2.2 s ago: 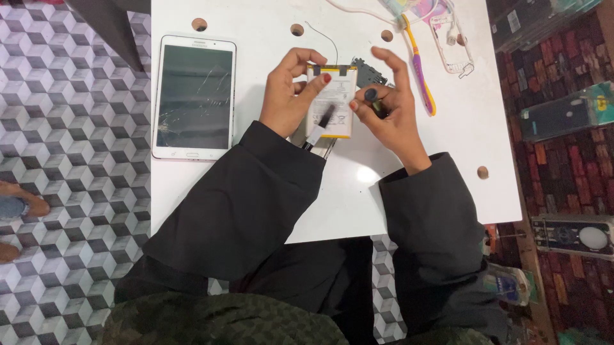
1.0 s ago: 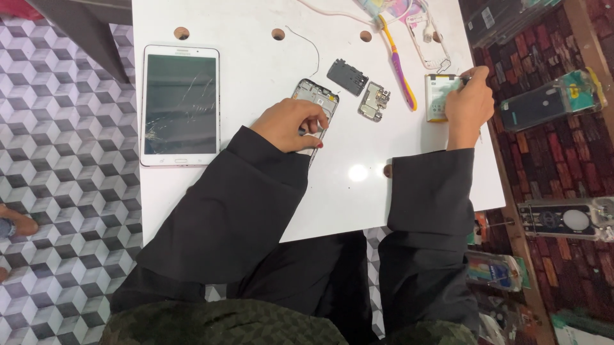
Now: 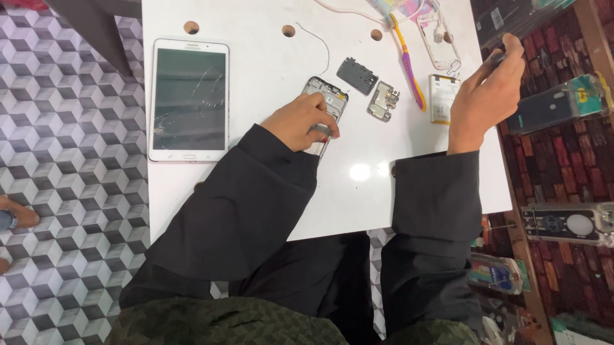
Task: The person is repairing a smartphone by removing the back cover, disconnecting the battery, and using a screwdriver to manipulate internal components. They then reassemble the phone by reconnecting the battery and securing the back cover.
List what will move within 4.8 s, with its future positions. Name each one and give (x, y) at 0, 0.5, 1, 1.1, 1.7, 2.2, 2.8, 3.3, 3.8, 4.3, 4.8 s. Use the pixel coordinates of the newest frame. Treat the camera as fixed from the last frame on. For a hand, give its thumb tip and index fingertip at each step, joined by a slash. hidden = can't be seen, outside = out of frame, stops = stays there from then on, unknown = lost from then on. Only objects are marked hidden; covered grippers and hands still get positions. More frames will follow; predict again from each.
green and black screwdriver: (495, 59) (362, 128) (339, 131) (347, 122) (365, 111) (377, 106) (370, 110) (376, 104) (368, 108) (366, 104) (370, 103)
opened smartphone chassis: (319, 115) (290, 100) (295, 96) (297, 94) (304, 91) stops
small black speaker module: hidden (303, 141) (311, 137) (320, 131) (333, 124) (332, 124) (339, 117) (347, 106) (342, 98) stops
left hand: (326, 143)/(333, 138) (308, 105)/(309, 80) (323, 106)/(322, 71) (323, 110)/(326, 71) (322, 119)/(328, 118) (314, 124)/(325, 120) (319, 117)/(322, 117) (335, 114)/(332, 113) (329, 97)/(330, 92) (322, 95)/(323, 90) (318, 96)/(317, 93)
right hand: (491, 65)/(502, 42) (339, 123)/(332, 111) (324, 145)/(321, 127) (333, 138)/(329, 119) (347, 129)/(341, 106) (361, 109)/(349, 95) (354, 124)/(359, 103) (358, 110)/(366, 100) (344, 109)/(342, 91) stops

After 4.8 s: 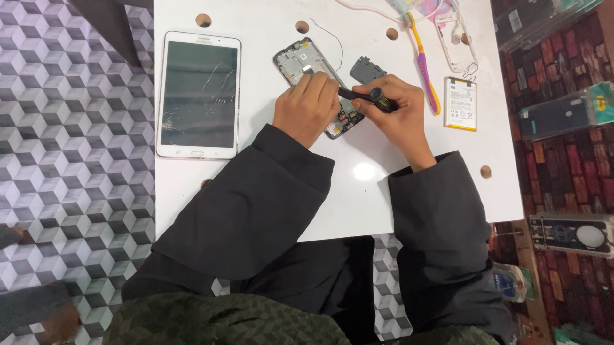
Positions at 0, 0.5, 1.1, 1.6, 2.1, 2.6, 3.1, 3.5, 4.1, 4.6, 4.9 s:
green and black screwdriver: (384, 101) (386, 100) (387, 109) (385, 115) (404, 102) (395, 113) (415, 113) (410, 109) (412, 111) (414, 112) (405, 105)
small black speaker module: (352, 94) (354, 92) (353, 94) (354, 90) (366, 89) (351, 103) (355, 117) (356, 64) (355, 78) (351, 104) (352, 66)
left hand: (331, 91)/(331, 89) (336, 87)/(332, 87) (339, 95)/(336, 89) (337, 87)/(341, 93) (349, 109)/(353, 111) (341, 95)/(342, 95) stops
right hand: (355, 105)/(357, 89) (357, 105)/(361, 92) (356, 105)/(362, 96) (357, 96)/(363, 94) (381, 79)/(387, 57) (377, 101)/(368, 57) (405, 108)/(396, 35) (400, 103)/(407, 32) (412, 105)/(414, 31) (418, 105)/(415, 33) (394, 98)/(411, 33)

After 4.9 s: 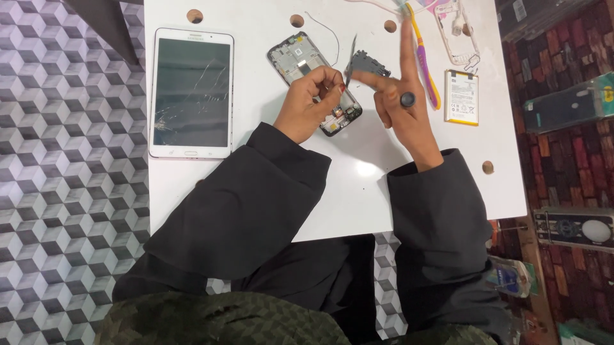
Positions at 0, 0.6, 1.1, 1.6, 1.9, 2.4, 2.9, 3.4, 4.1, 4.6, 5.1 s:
green and black screwdriver: (406, 101) (412, 105) (387, 99) (383, 108) (385, 100) (417, 110) (384, 110) (361, 114) (353, 133) (366, 108) (387, 112)
small black speaker module: (351, 60) (351, 82) (350, 92) (356, 117) (353, 98) (369, 93) hidden hidden hidden hidden hidden
left hand: (341, 92)/(342, 90) (340, 92)/(342, 89) (344, 93)/(345, 94) (344, 95)/(339, 89) (348, 99)/(342, 93) (344, 104)/(340, 96) (334, 95)/(330, 89) (336, 90)/(331, 82) (328, 112)/(328, 107) (325, 113)/(330, 108) (337, 124)/(331, 117)
right hand: (394, 94)/(412, 25) (411, 99)/(413, 24) (349, 106)/(364, 53) (351, 118)/(351, 106) (353, 111)/(354, 94) (379, 106)/(382, 84) (361, 109)/(348, 101) (356, 105)/(347, 104) (352, 125)/(340, 121) (363, 111)/(355, 96) (406, 87)/(376, 88)

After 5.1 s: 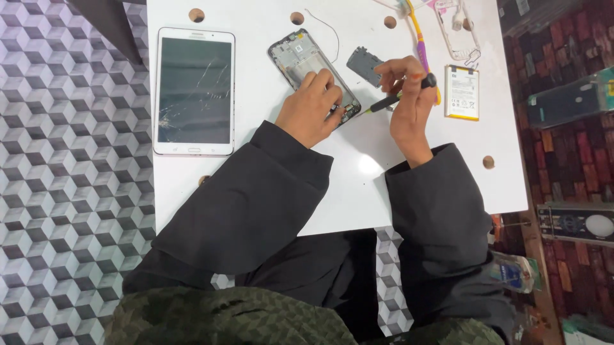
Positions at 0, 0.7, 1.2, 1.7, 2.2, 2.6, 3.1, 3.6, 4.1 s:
green and black screwdriver: (393, 99) (407, 72) (370, 81) (422, 61) (402, 70) (395, 72) (400, 72) (389, 84) (395, 73)
opened smartphone chassis: (314, 79) (312, 80) (314, 85) (313, 83) (312, 81) (313, 79) (314, 80) (316, 82) (319, 99)
left hand: (341, 111)/(335, 104) (335, 121)/(334, 106) (331, 88)/(328, 88) (349, 135)/(349, 106) (349, 131)/(347, 125) (348, 125)/(353, 128) (343, 127)/(343, 118) (335, 124)/(343, 120) (328, 136)/(333, 143)
right hand: (414, 72)/(382, 74) (386, 72)/(392, 85) (366, 85)/(372, 75) (412, 63)/(418, 48) (383, 74)/(386, 67) (375, 81)/(388, 63) (380, 81)/(384, 69) (369, 98)/(374, 89) (370, 87)/(390, 59)

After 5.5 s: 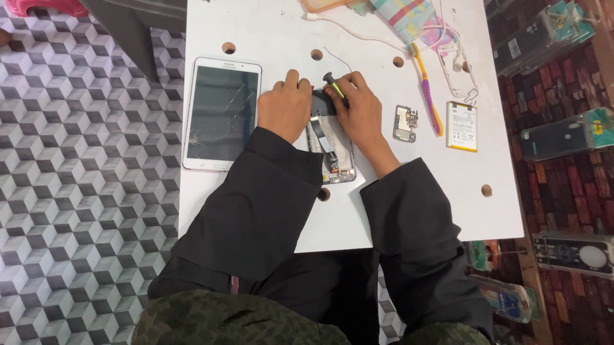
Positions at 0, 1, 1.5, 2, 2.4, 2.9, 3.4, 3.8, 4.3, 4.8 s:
green and black screwdriver: (338, 90) (415, 65) (426, 77) (418, 95) (410, 97) (385, 84) (366, 91) (364, 91) (362, 94) (360, 97)
opened smartphone chassis: (331, 137) (337, 144) (344, 146) (344, 148) (340, 146) (341, 143) (341, 145) stops
black plastic cover plate: (324, 102) (400, 82) (392, 77) stops
phone motherboard with metal shields: (406, 124) (406, 124) (406, 124) (402, 120) (399, 118) (374, 99) (344, 102) (343, 110) (344, 112) (346, 113)
left hand: (308, 90)/(301, 94) (338, 120)/(327, 96) (352, 136)/(341, 104) (343, 127)/(337, 110) (337, 125)/(333, 105) (322, 119)/(334, 95) (336, 132)/(333, 89) (339, 134)/(339, 93) (341, 128)/(339, 99) (336, 119)/(339, 101)
right hand: (329, 90)/(329, 87) (395, 79)/(405, 72) (395, 96)/(427, 103) (396, 128)/(418, 122) (395, 135)/(414, 123) (370, 119)/(385, 87) (352, 111)/(358, 92) (354, 108)/(351, 96) (349, 116)/(353, 99) (349, 115)/(350, 107)

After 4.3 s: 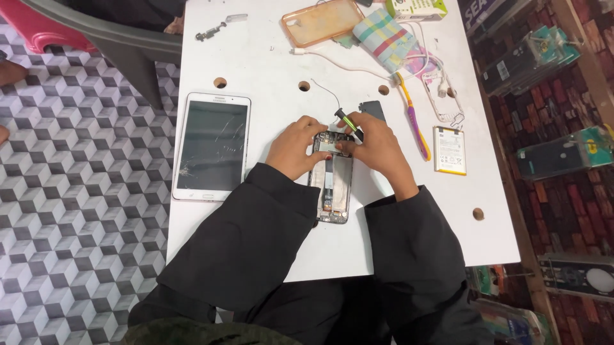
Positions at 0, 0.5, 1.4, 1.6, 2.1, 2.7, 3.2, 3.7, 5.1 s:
green and black screwdriver: (350, 125) (348, 128) (334, 138) (338, 134) stops
opened smartphone chassis: (331, 177) (332, 178) (327, 189) stops
phone motherboard with metal shields: (332, 144) (334, 145) (325, 155) stops
left hand: (331, 158)/(328, 130) (326, 149)/(328, 132) (323, 166)/(322, 130) (327, 166)/(321, 126) (325, 156)/(324, 127) (325, 167)/(324, 126) (322, 165)/(324, 123) (313, 159)/(324, 119) (322, 166)/(323, 120)
right hand: (338, 146)/(342, 130) (338, 145)/(338, 138) (329, 162)/(324, 144) (333, 162)/(329, 141) (335, 168)/(327, 142) (333, 162)/(328, 142) (330, 169)/(326, 141) (326, 168)/(327, 138) (333, 170)/(328, 137)

